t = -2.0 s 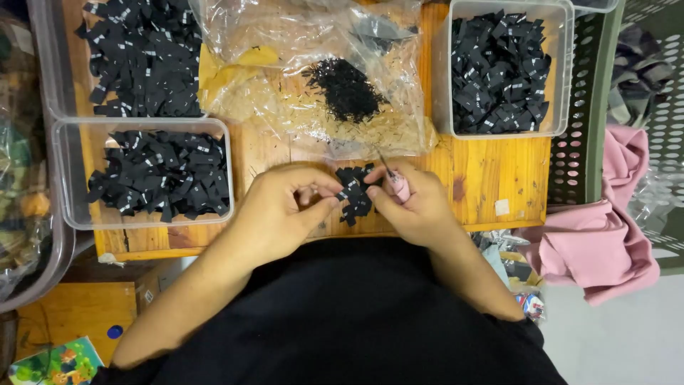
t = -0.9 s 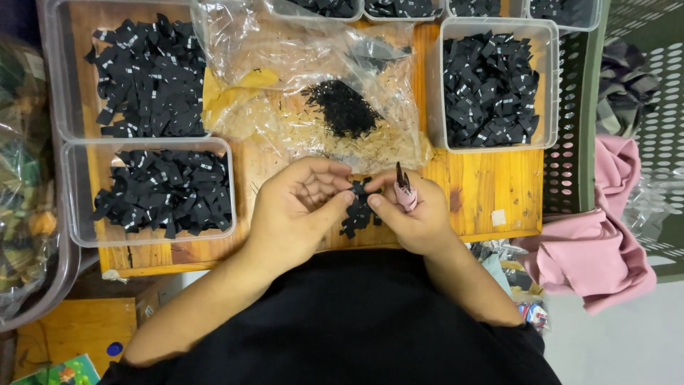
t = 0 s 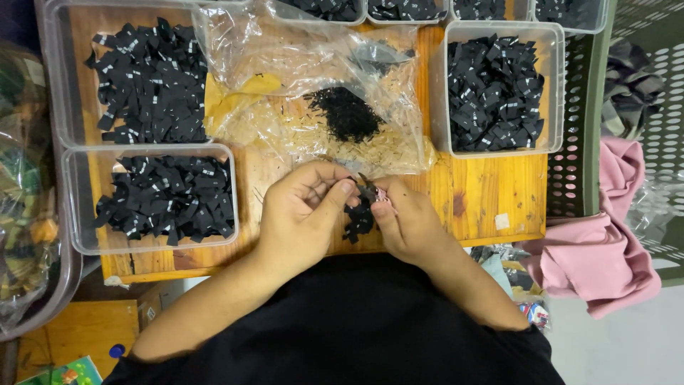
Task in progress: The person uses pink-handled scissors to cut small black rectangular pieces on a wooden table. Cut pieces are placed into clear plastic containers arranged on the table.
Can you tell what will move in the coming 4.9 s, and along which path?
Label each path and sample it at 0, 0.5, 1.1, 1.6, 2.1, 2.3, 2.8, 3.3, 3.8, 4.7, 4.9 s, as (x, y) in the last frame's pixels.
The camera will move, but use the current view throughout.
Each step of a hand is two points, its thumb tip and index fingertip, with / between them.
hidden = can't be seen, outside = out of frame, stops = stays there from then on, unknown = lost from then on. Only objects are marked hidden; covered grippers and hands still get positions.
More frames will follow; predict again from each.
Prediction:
pink-handled scissors: (378, 195) (379, 198) (378, 191) (377, 195) (377, 195) (377, 195) (378, 193) (377, 193) (376, 191) (392, 180) (393, 181)
small black fabric label: (361, 189) (361, 190) (361, 183) (360, 188) (361, 187) (361, 187) (362, 187) (360, 187) (359, 184) (351, 168) (353, 168)
left hand: (346, 184)/(352, 178) (347, 189)/(354, 187) (347, 182)/(352, 180) (346, 186)/(351, 182) (345, 186)/(350, 182) (345, 184)/(352, 180) (343, 180)/(350, 178) (347, 181)/(352, 185) (347, 178)/(351, 182) (340, 168)/(354, 158) (337, 167)/(355, 155)
right hand: (375, 201)/(368, 191) (370, 204)/(367, 193) (378, 193)/(372, 193) (375, 200)/(369, 196) (374, 200)/(368, 196) (373, 200)/(368, 196) (376, 199)/(371, 198) (375, 199)/(371, 197) (373, 194)/(371, 197) (398, 179)/(383, 192) (398, 179)/(384, 192)

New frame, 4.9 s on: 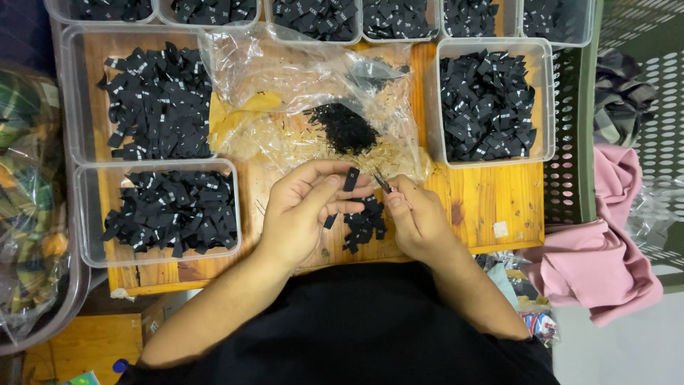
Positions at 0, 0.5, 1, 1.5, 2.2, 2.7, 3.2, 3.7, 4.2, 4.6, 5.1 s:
pink-handled scissors: (390, 191) (401, 199) (413, 194) (399, 196) (403, 192) (396, 190) (395, 187) (372, 201) (367, 200) (365, 198) (362, 196)
small black fabric label: (351, 180) (354, 182) (381, 173) (374, 183) (364, 195) (361, 195) (358, 194) (331, 174) stops
left hand: (336, 180)/(353, 167) (338, 183)/(362, 167) (358, 227)/(387, 176) (369, 205)/(374, 198) (353, 194)/(362, 186) (360, 197)/(362, 192) (361, 202)/(364, 195) (334, 176)/(339, 172) (335, 185)/(340, 181) (335, 179)/(338, 175) (335, 179)/(340, 175)
right hand: (395, 190)/(382, 203) (373, 197)/(372, 192) (380, 197)/(380, 192) (373, 207)/(373, 202) (372, 197)/(372, 191) (371, 197)/(369, 194) (370, 193)/(368, 192) (371, 203)/(363, 203) (366, 201)/(356, 201) stops

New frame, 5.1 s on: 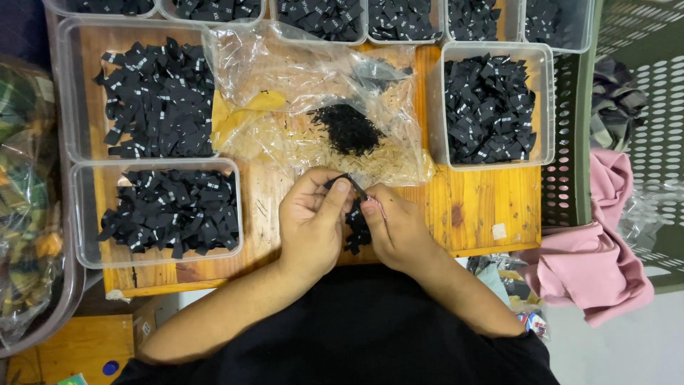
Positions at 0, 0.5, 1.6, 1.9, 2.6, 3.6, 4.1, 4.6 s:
pink-handled scissors: (367, 198) (367, 198) (369, 195) (367, 191) (367, 180) (390, 177) stops
small black fabric label: (338, 180) (341, 181) (352, 183) (351, 178) (352, 168) (339, 173) (241, 174) hidden
left hand: (342, 180)/(346, 177) (345, 183)/(347, 180) (356, 185)/(359, 185) (354, 180)/(357, 178) (355, 171)/(356, 166) (323, 182)/(345, 163) (239, 177)/(245, 164) (163, 153)/(164, 138)
right hand: (368, 200)/(359, 205) (372, 196)/(359, 203) (378, 197)/(364, 205) (375, 191)/(363, 201) (376, 183)/(365, 203) (402, 175)/(381, 202) stops

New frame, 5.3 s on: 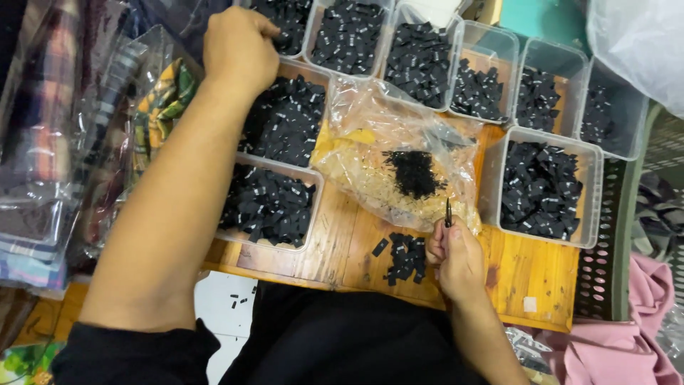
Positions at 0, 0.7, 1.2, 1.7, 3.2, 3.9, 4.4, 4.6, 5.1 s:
pink-handled scissors: (448, 221) (458, 228) (460, 235) (454, 235) (457, 250) (429, 252) (425, 253) (425, 250) (422, 247)
small black fabric label: (379, 247) (379, 247) (380, 246) (376, 252) (419, 234) (417, 238) stops
left hand: (256, 43)/(278, 31) (313, 114)/(315, 80) (386, 253)/(385, 236) (392, 250)/(399, 235) (420, 237)/(425, 229) (413, 236)/(418, 228) stops
right hand: (455, 225)/(436, 242) (464, 235)/(445, 249) (468, 236)/(441, 250) (464, 234)/(435, 247) (428, 239)/(428, 235) (426, 254)/(418, 245) (424, 257)/(414, 249) (424, 254)/(414, 246) (420, 250)/(411, 244)

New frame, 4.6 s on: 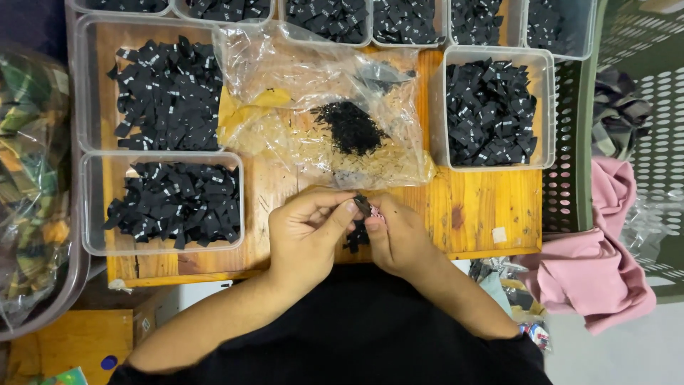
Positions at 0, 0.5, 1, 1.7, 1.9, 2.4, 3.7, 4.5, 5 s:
pink-handled scissors: (373, 212) (370, 210) (369, 203) (370, 185) (369, 180) (389, 177) (402, 204) stops
small black fabric label: (361, 203) (359, 202) (359, 195) (363, 176) (361, 172) (353, 166) (363, 201) (363, 206) (361, 195)
left hand: (353, 205)/(355, 196) (351, 203)/(352, 194) (349, 195)/(351, 187) (356, 174)/(357, 169) (356, 171)/(357, 166) (339, 169)/(353, 160) (356, 206)/(364, 187) (358, 216)/(353, 169) (358, 205)/(358, 184)
right hand: (371, 217)/(362, 210) (365, 215)/(359, 208) (369, 205)/(359, 208) (379, 186)/(370, 197) (374, 181)/(369, 194) (403, 178)/(387, 205) (373, 208)/(371, 191) (370, 208)/(368, 200) (370, 192)/(367, 191)

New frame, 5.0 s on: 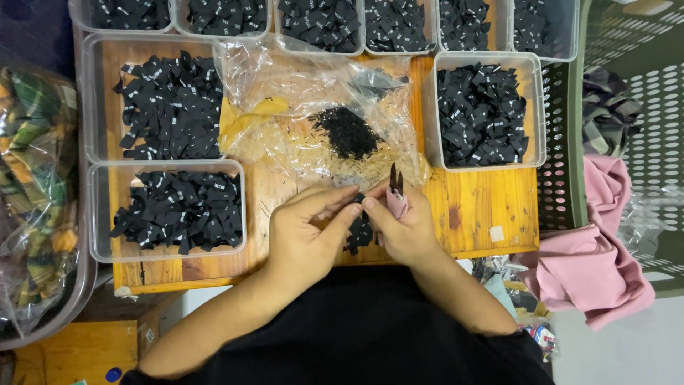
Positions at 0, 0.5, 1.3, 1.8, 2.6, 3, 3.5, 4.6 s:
pink-handled scissors: (397, 201) (385, 206) (372, 216) (371, 214) (366, 202) (365, 196) (363, 193) (386, 181)
small black fabric label: (359, 198) (347, 195) (357, 206) (357, 206) (355, 193) (355, 185) (354, 181) (346, 180)
left hand: (356, 207)/(356, 186) (344, 198)/(348, 187) (346, 201)/(348, 195) (349, 206)/(351, 203) (346, 189)/(350, 189) (347, 183)/(351, 183) (344, 181)/(348, 177) (333, 176)/(347, 170)
right hand: (367, 195)/(365, 194) (381, 210)/(364, 210) (367, 217)/(362, 215) (367, 217)/(362, 214) (366, 202)/(359, 209) (365, 197)/(361, 205) (365, 194)/(364, 205) (398, 179)/(385, 211)

